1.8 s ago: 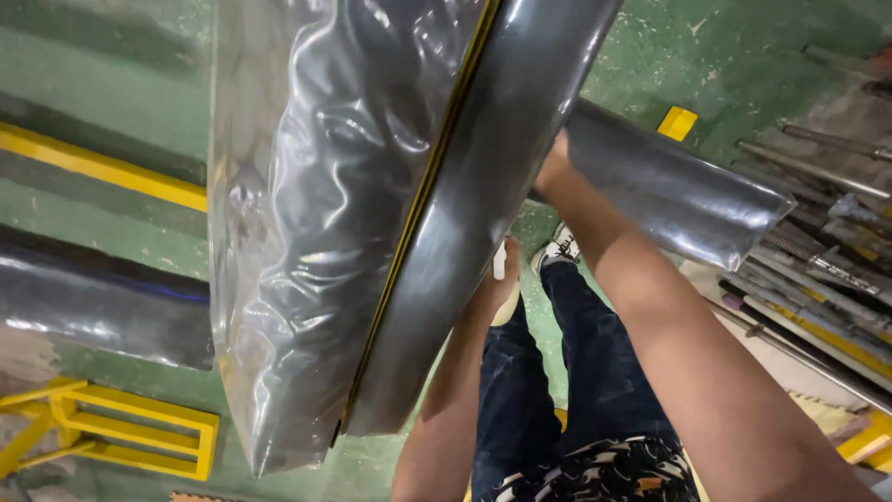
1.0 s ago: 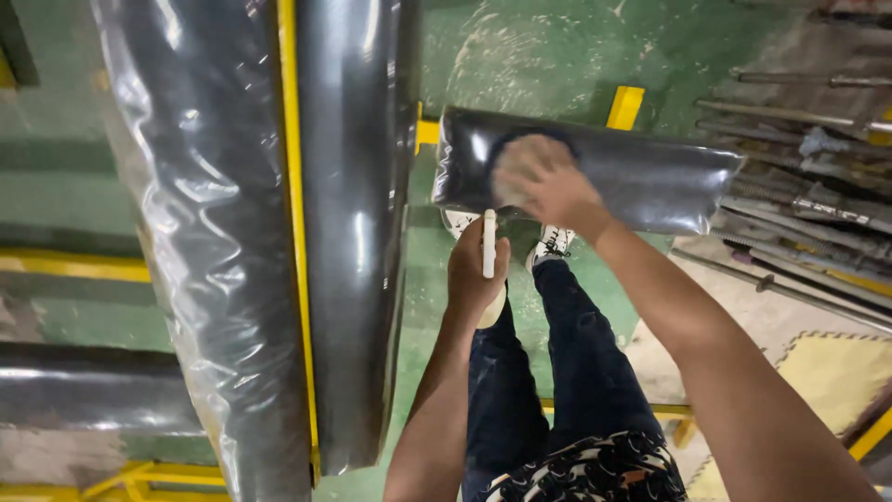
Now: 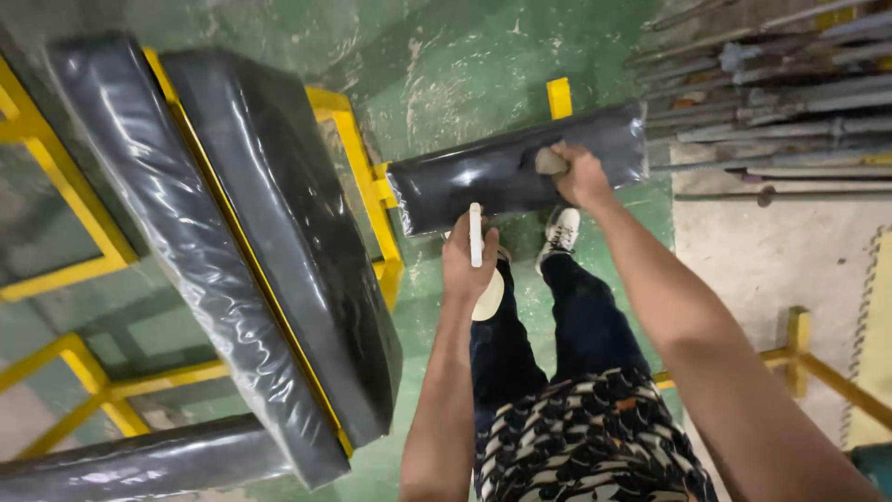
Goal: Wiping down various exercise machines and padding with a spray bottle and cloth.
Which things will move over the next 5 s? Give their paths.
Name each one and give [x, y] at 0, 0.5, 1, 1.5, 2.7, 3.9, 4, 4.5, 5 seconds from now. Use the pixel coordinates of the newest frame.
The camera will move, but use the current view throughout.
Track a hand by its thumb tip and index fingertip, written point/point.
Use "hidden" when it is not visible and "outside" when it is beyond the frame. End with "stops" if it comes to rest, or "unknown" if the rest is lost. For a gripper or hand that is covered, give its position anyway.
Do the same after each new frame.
white spray bottle: [479, 259] [601, 263] [860, 227] outside outside outside outside hidden hidden
dark blue and gray cloth: [552, 163] [689, 158] [890, 148] outside outside outside outside outside outside
left hand: [493, 231]/[478, 211] [626, 233]/[612, 215] outside outside outside unknown
right hand: [556, 169]/[555, 148] [683, 165]/[683, 132] [886, 157]/[890, 110] outside outside outside outside outside outside

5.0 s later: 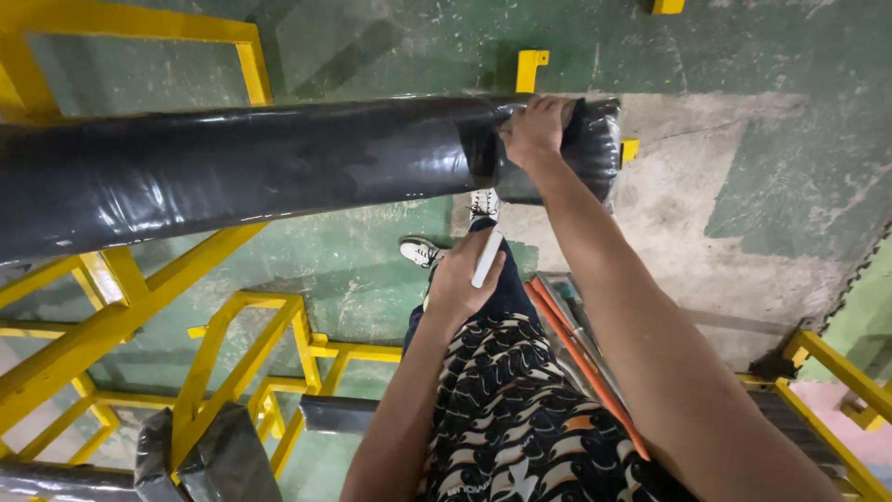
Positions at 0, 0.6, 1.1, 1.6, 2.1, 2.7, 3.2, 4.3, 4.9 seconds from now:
white spray bottle: [482, 266] [473, 254] [474, 260] [465, 270] [483, 257] [465, 268] [459, 274] [393, 234] [357, 252]
dark blue and gray cloth: [546, 123] [585, 167] [554, 155] [513, 138] [596, 158] [517, 179] [590, 144] [464, 177] [445, 122]
left hand: [501, 254]/[496, 232] [492, 239]/[483, 216] [491, 249]/[484, 226] [482, 260]/[475, 237] [501, 246]/[494, 223] [480, 257]/[473, 233] [476, 263]/[470, 245] [404, 217]/[401, 205] [367, 236]/[361, 217]
right hand: [505, 135]/[526, 110] [552, 200]/[546, 175] [519, 180]/[517, 155] [499, 164]/[499, 152] [568, 188]/[565, 164] [501, 210]/[497, 194] [548, 160]/[561, 128] [461, 186]/[471, 164] [434, 106]/[444, 94]

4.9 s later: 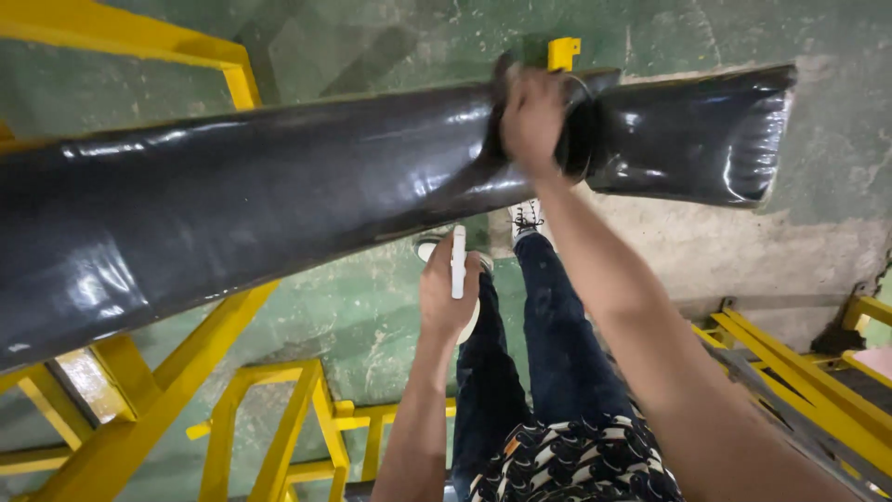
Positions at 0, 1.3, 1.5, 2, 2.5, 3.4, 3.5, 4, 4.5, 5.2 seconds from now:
white spray bottle: [460, 279] [518, 165] [539, 156] [522, 182] [503, 239] [439, 277] [437, 276] [444, 265] [438, 250] [426, 296]
dark blue and gray cloth: [527, 103] [592, 68] [545, 76] [526, 101] [517, 106] [509, 202] [503, 170] [436, 88] [495, 101] [377, 147]
left hand: [472, 254]/[456, 231] [532, 135]/[513, 117] [556, 127]/[542, 116] [542, 152]/[527, 138] [523, 216]/[511, 193] [455, 251]/[441, 236] [453, 249]/[439, 231] [452, 238]/[434, 219] [438, 224]/[427, 220] [418, 268]/[383, 256]
right hand: [514, 84]/[523, 69] [573, 72]/[571, 63] [522, 79]/[516, 66] [511, 134]/[512, 95] [504, 117]/[514, 84] [502, 217]/[498, 207] [498, 205]/[499, 159] [425, 77]/[443, 74] [494, 121]/[490, 80] [387, 172]/[363, 123]

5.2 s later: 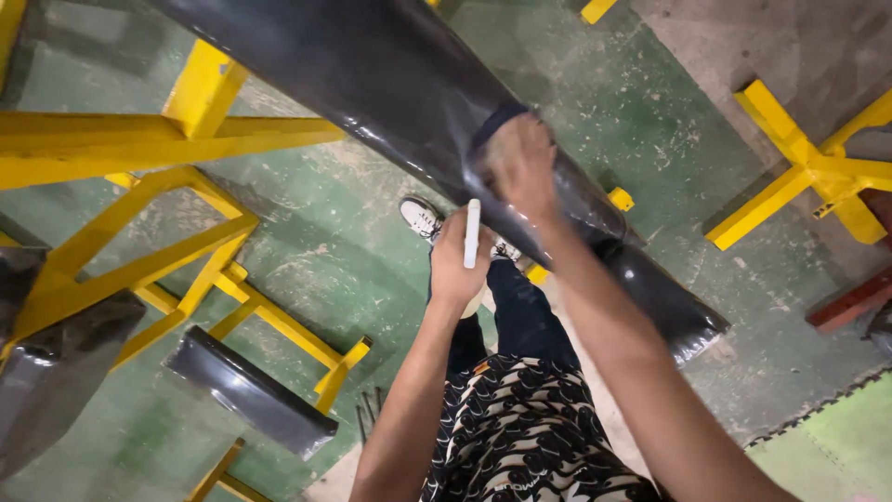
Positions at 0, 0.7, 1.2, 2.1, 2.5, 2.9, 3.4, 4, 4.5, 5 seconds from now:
white spray bottle: [471, 250] [411, 229] [363, 214] [291, 114] [264, 62] [216, 44] [189, 56] [112, 117] [128, 137] [153, 169]
dark blue and gray cloth: [507, 144] [515, 121] [451, 132] outside [375, 29] outside outside [226, 11] outside outside
left hand: [484, 231]/[472, 205] [430, 214]/[422, 185] [380, 201]/[375, 172] [309, 95]/[293, 58] [278, 52]/outside [222, 15]/outside [190, 23]/outside [117, 86]/[66, 46] [127, 111]/[95, 77] [147, 129]/[121, 104]
right hand: [497, 162]/[515, 124] [508, 121]/[530, 100] [430, 165]/[445, 117] outside [362, 81]/[330, 17] outside outside [245, 68]/[188, 36] [217, 59]/[186, 19] [157, 27]/outside

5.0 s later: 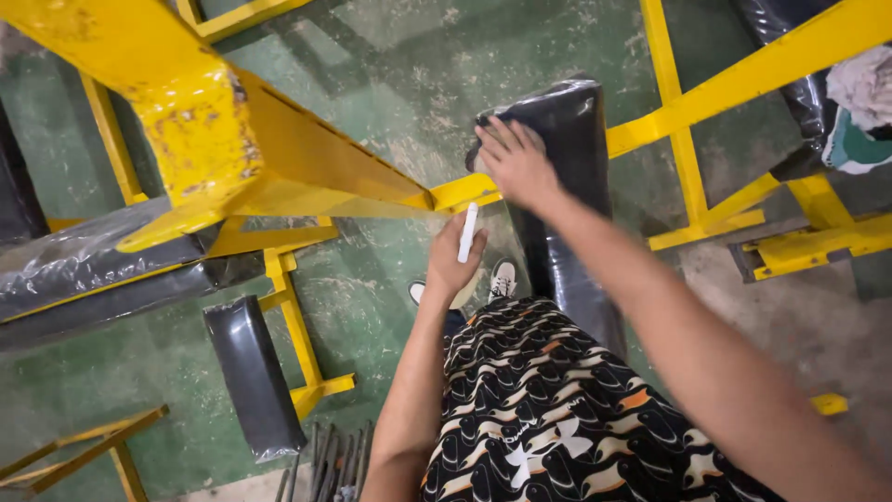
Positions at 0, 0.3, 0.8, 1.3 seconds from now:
white spray bottle: [466, 248] [470, 249] [510, 247] [504, 260]
dark blue and gray cloth: [502, 145] [543, 245] [534, 186] [518, 157]
left hand: [483, 233]/[473, 210] [489, 234]/[479, 210] [524, 240]/[521, 214] [517, 252]/[506, 228]
right hand: [491, 172]/[485, 150] [541, 267]/[524, 250] [520, 212]/[517, 176] [518, 195]/[497, 170]

